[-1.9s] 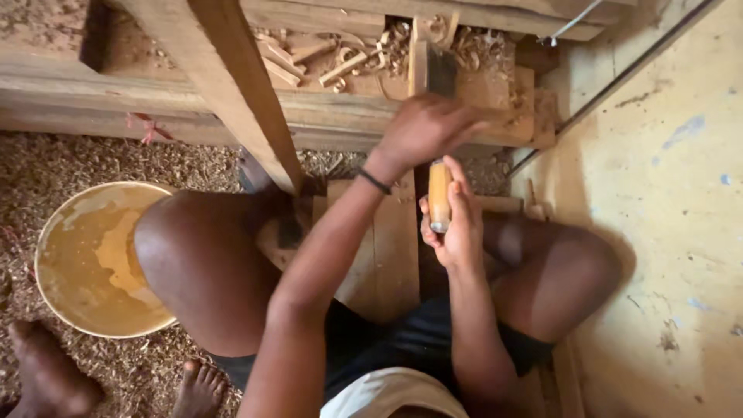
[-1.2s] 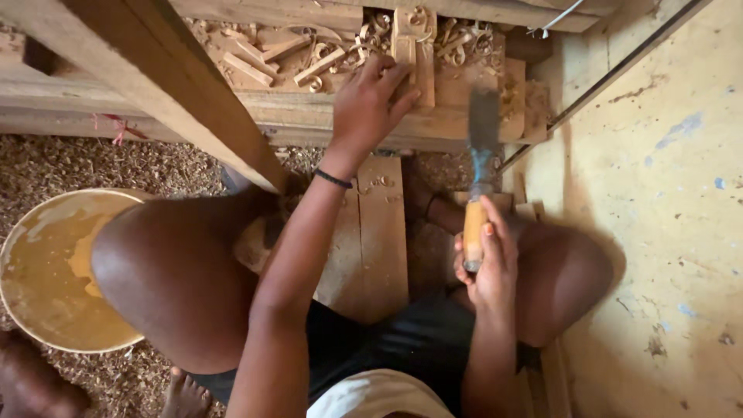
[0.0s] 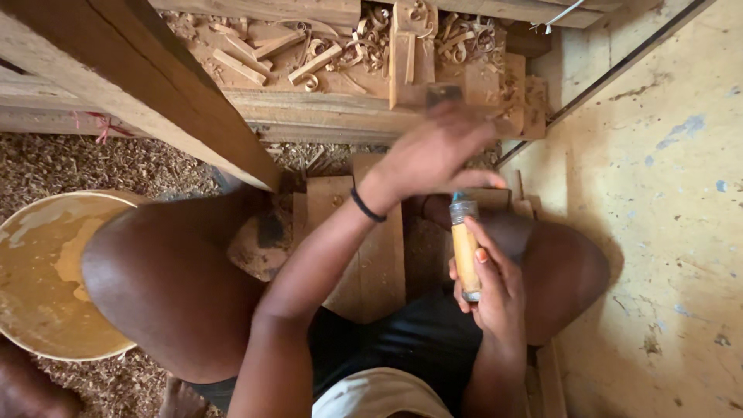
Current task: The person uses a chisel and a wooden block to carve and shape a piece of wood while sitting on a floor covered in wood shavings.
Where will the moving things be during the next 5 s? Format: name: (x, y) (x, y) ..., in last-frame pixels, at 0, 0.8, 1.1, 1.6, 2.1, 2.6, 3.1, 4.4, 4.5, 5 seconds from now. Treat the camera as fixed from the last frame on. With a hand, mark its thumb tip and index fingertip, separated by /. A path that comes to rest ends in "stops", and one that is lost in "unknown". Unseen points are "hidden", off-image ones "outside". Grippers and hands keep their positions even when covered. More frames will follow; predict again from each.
wide chisel with wooden handle: (460, 195) (444, 192) (441, 192) (436, 139) (461, 170) (455, 209) (446, 202) (444, 171) (445, 169) (432, 141)
left hand: (499, 180)/(499, 128) (496, 166)/(476, 162) (493, 164)/(469, 163) (487, 109)/(468, 102) (526, 169)/(489, 156) (515, 200)/(480, 193) (507, 192)/(470, 185) (496, 144)/(471, 142) (496, 137)/(475, 136) (491, 112)/(473, 107)
right hand: (483, 251)/(467, 221) (466, 250)/(452, 221) (458, 250)/(444, 222) (445, 181)/(433, 156) (486, 218)/(466, 192) (478, 262)/(457, 235) (470, 253)/(449, 229) (458, 225)/(441, 204) (459, 220)/(440, 200) (450, 184)/(433, 165)

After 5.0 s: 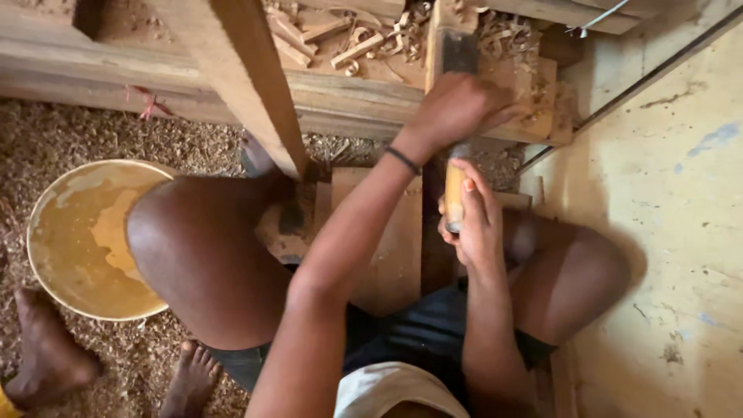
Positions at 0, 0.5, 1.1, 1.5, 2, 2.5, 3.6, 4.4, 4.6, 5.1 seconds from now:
wide chisel with wooden handle: (457, 139) (508, 168) (461, 172) (464, 170) (470, 174) (499, 203) (476, 193) (467, 164) (467, 155) (488, 143)
left hand: (518, 114)/(500, 110) (445, 87)/(425, 46) (438, 80)/(424, 52) (433, 79)/(427, 56) (433, 84)/(420, 57) (448, 88)/(419, 33) (531, 169)/(502, 168) (524, 139)/(515, 128) (523, 126)/(502, 122) (507, 130)/(502, 113)
right hand: (473, 182)/(456, 164) (515, 215)/(501, 195) (457, 223)/(450, 201) (463, 222)/(455, 201) (477, 227)/(465, 207) (514, 262)/(497, 238) (499, 252)/(477, 230) (472, 223)/(459, 207) (474, 207)/(461, 190) (505, 195)/(488, 174)

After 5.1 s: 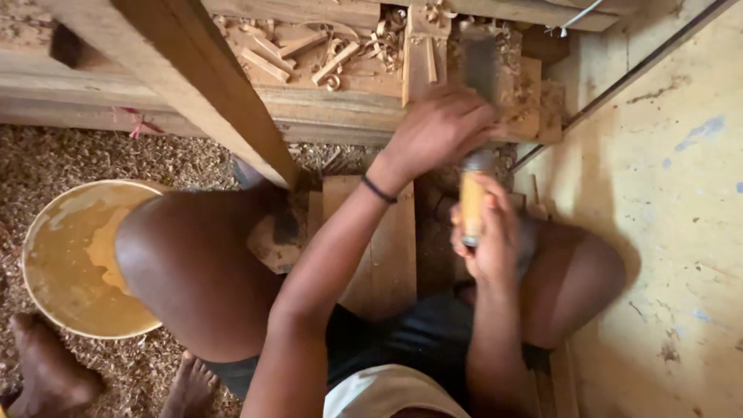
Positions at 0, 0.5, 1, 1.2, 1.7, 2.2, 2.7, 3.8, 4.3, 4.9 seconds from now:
wide chisel with wooden handle: (476, 145) (504, 195) (494, 196) (498, 199) (486, 197) (451, 166) (504, 125) (489, 165) (494, 163) (480, 169)
small thin wooden strip: (431, 60) (431, 60) (431, 60) (431, 60) (431, 60) (431, 60) (431, 60) (366, 39) outside (258, 38)
left hand: (494, 131)/(488, 115) (442, 106)/(423, 80) (430, 106)/(411, 72) (426, 104)/(401, 65) (531, 224)/(545, 155) (508, 182)/(490, 164) (473, 108)/(461, 68) (353, 53)/(354, 47) outside (264, 27)/(250, 1)
right hand: (495, 197)/(478, 176) (514, 243)/(501, 225) (484, 251)/(482, 228) (495, 254)/(489, 232) (504, 259)/(485, 237) (467, 223)/(453, 205) (516, 183)/(505, 159) (484, 211)/(482, 193) (482, 209)/(483, 190) (462, 218)/(467, 194)

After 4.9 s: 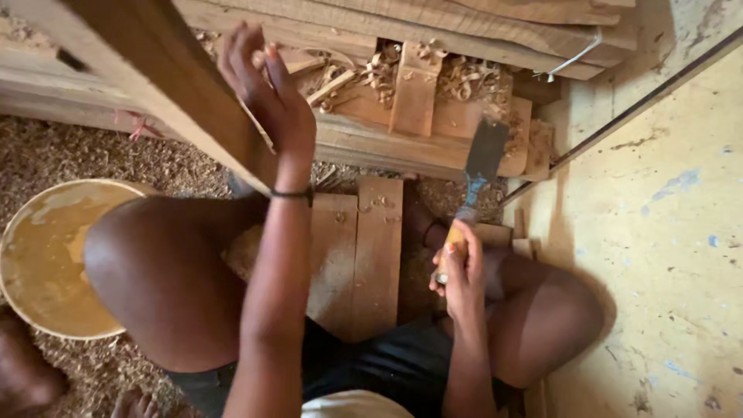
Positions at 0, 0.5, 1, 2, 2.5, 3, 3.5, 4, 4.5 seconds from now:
short wooden strip: hidden hidden hidden hidden (278, 59) (279, 71) (402, 97) (406, 90) (410, 100)
left hand: (269, 48)/(258, 24) (318, 90)/(291, 60) (295, 94)/(264, 64) (292, 52)/(263, 37) (284, 62)/(264, 42) (293, 68)/(288, 66) (421, 92)/(404, 99) (405, 94)/(379, 76) (409, 131)/(410, 104)
right hand: (449, 247)/(456, 223) (457, 233)/(486, 212) (451, 239)/(482, 214) (449, 242)/(485, 215) (446, 245)/(484, 219) (449, 246)/(486, 220) (444, 250)/(479, 221) (438, 255)/(471, 224) (460, 254)/(475, 231)

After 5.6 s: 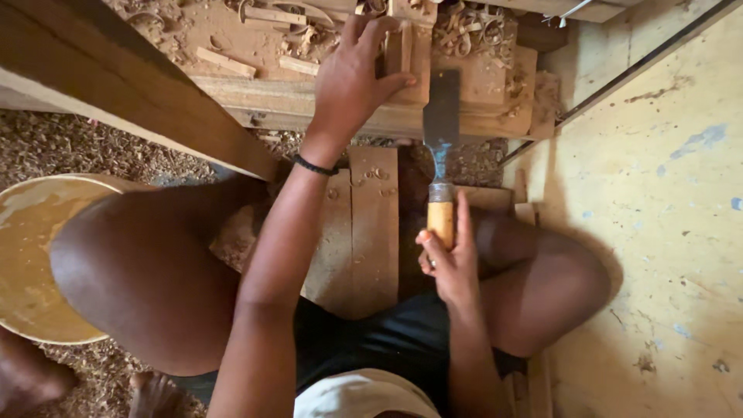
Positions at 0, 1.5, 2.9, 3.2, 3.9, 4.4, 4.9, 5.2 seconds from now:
wide chisel with wooden handle: (440, 170) (443, 195) (437, 134) (487, 171) (457, 201) (457, 193) stops
left hand: (412, 79)/(391, 21) (508, 194)/(468, 182) (498, 134)/(482, 108) (524, 172)/(498, 150) (513, 191)/(472, 181) (516, 178)/(475, 170) (515, 180)/(475, 174) (516, 171)/(475, 165)
right hand: (424, 234)/(461, 194) (469, 260)/(465, 218) (457, 187)/(459, 152) (501, 230)/(505, 191) (489, 262)/(480, 219) (490, 254)/(481, 211) (490, 260)/(482, 217) (489, 254)/(481, 212)

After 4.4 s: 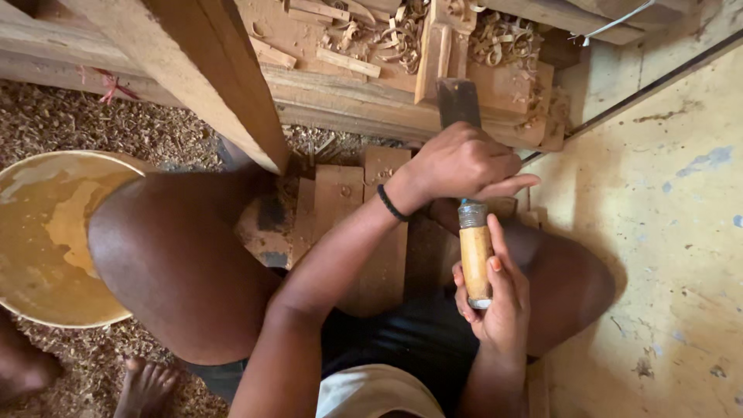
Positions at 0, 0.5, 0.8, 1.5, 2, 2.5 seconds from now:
wide chisel with wooden handle: (470, 197) (472, 199) (469, 194) (455, 191) (454, 190) (451, 152)
left hand: (532, 185)/(491, 176) (532, 187)/(491, 180) (531, 179)/(490, 171) (525, 172)/(482, 163) (521, 177)/(481, 167) (521, 154)/(485, 134)
right hand: (501, 258)/(489, 217) (500, 264)/(491, 223) (499, 258)/(489, 218) (467, 253)/(471, 213) (463, 254)/(469, 217) (466, 208)/(465, 171)

